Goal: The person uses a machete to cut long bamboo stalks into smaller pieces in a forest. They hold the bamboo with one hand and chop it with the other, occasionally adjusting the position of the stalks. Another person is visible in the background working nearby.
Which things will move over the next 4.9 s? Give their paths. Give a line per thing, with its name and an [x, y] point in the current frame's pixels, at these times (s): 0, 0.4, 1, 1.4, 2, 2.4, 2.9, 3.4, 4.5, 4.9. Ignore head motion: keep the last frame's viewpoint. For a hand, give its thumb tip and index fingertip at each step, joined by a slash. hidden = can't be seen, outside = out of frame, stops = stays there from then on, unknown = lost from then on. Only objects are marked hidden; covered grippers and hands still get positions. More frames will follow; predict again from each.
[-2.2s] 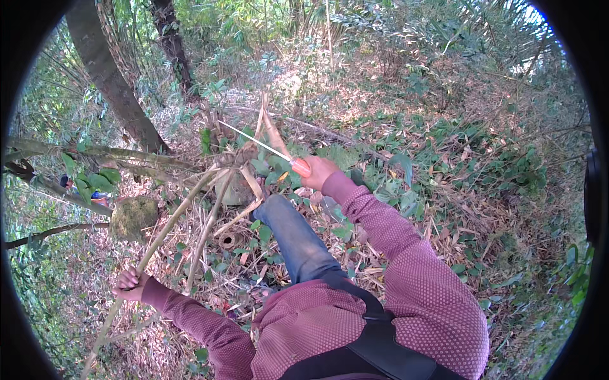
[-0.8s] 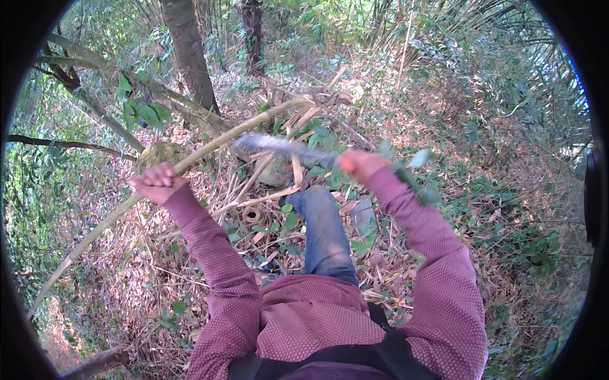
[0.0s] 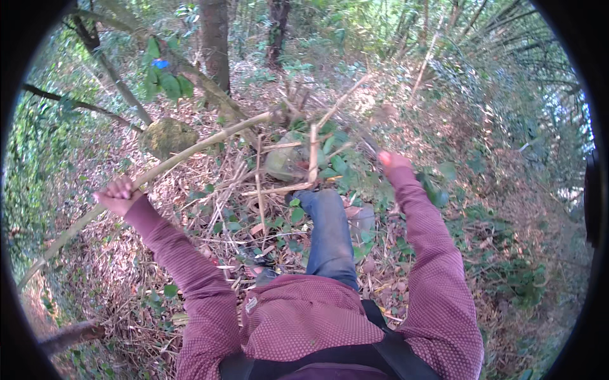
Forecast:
machete with orange handle: [366, 142] [343, 150] [296, 199] [284, 220] [198, 291] [120, 356] [129, 378] outside outside outside
long bamboo stalk: [147, 177] [136, 204] [188, 252] [201, 273] [181, 291] [160, 366] outside outside outside outside
left hand: [95, 198]/[113, 197] [105, 211]/[119, 207] [186, 241]/[196, 239] [196, 252]/[203, 250] [178, 261]/[176, 263] [154, 325]/[140, 326] outside outside outside outside
right hand: [385, 165]/[387, 158] [366, 196]/[373, 185] [337, 219]/[332, 210] [327, 255]/[316, 246] [237, 313]/[220, 300] [139, 353]/[134, 357] [171, 379]/[158, 374] [213, 374]/[206, 372] outside [223, 374]/[221, 378]

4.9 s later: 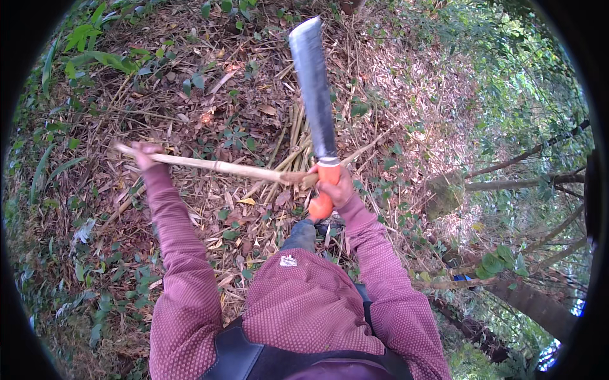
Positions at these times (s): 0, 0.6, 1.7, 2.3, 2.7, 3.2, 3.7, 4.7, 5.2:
machete with orange handle: [320, 123] [415, 120] [445, 172] [370, 171] [354, 121] [342, 155] [499, 180] [474, 268] [399, 326]
long bamboo stalk: [271, 176] [368, 164] [284, 110] [283, 103] [267, 115] [326, 102] [465, 196] [370, 111] hidden
left hand: [133, 145]/[139, 144] [233, 142]/[249, 142] [253, 86]/[267, 98] [202, 58]/[229, 67] [54, 69]/[79, 59] [281, 3]/[294, 15] [274, 118]/[273, 118] [378, 87]/[381, 96] [301, 136]/[301, 132]
right hand: [318, 184]/[312, 173] [376, 158]/[379, 147] [387, 210]/[396, 203] [346, 217]/[350, 212] [352, 180]/[358, 166] [331, 190]/[339, 190] [467, 189]/[471, 186] [444, 280]/[447, 275] [377, 321]/[377, 322]

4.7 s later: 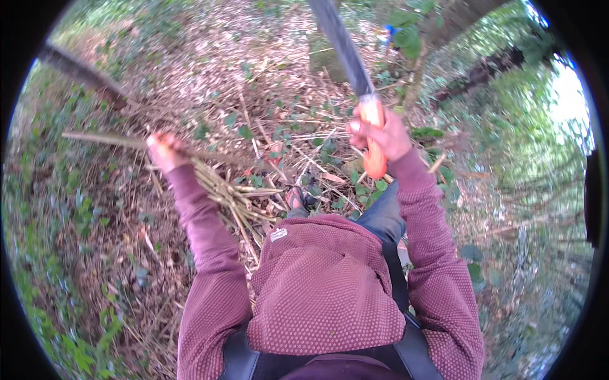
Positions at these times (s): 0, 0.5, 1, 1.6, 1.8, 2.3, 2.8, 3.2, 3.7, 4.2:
machete with orange handle: [356, 76] [422, 169] [461, 158] [415, 151] [416, 152] [453, 131] [420, 87] [427, 91] [440, 121] [423, 149]
left hand: [155, 139]/[164, 137] [207, 198]/[205, 196] [286, 168]/[285, 167] [322, 194]/[320, 192] [324, 196]/[322, 193] [308, 193]/[308, 191] [292, 200]/[290, 199] [299, 205]/[297, 203] [455, 137]/[450, 145] unknown
right hand: [354, 123]/[354, 114] [403, 193]/[407, 192] [451, 184]/[456, 183] [420, 171]/[422, 168] [421, 171]/[423, 167] [444, 151]/[448, 152] [410, 98]/[410, 101] [425, 110]/[425, 112] [434, 134]/[435, 137] [413, 166]/[415, 169]

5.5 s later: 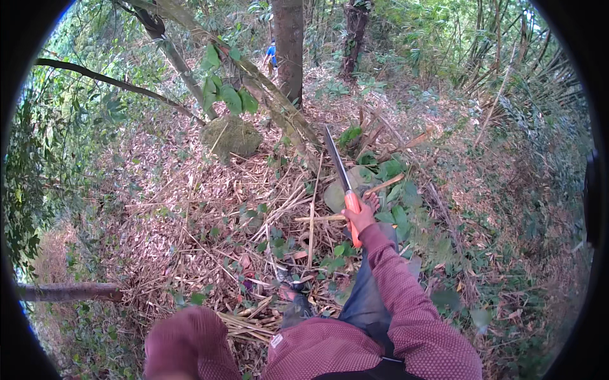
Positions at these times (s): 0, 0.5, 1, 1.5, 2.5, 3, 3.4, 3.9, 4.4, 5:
machete with orange handle: [344, 180] [361, 154] [371, 152] [366, 159] [310, 192] [323, 202] [366, 187] [336, 188] [282, 235] [282, 205]
thin pale bamboo stick: [312, 214] [312, 214] [312, 214] [312, 214] [312, 214] [312, 214] [319, 203] [275, 247] [204, 343] [251, 328]
left hand: outside [249, 97]/[255, 86] [253, 89]/[255, 86] [246, 131]/[238, 131] [283, 209]/[279, 216] [294, 236]/[291, 232] [324, 243]/[314, 241] [280, 267]/[281, 269] [235, 352]/[242, 350] [264, 349]/[263, 349]
right hand: [343, 210]/[347, 205] [369, 189]/[370, 180] [378, 182]/[377, 177] [365, 191]/[364, 184] [317, 209]/[322, 210] [333, 240]/[336, 226] [366, 221]/[371, 211] [344, 230]/[347, 217] [300, 274]/[301, 259] [309, 269]/[316, 247]

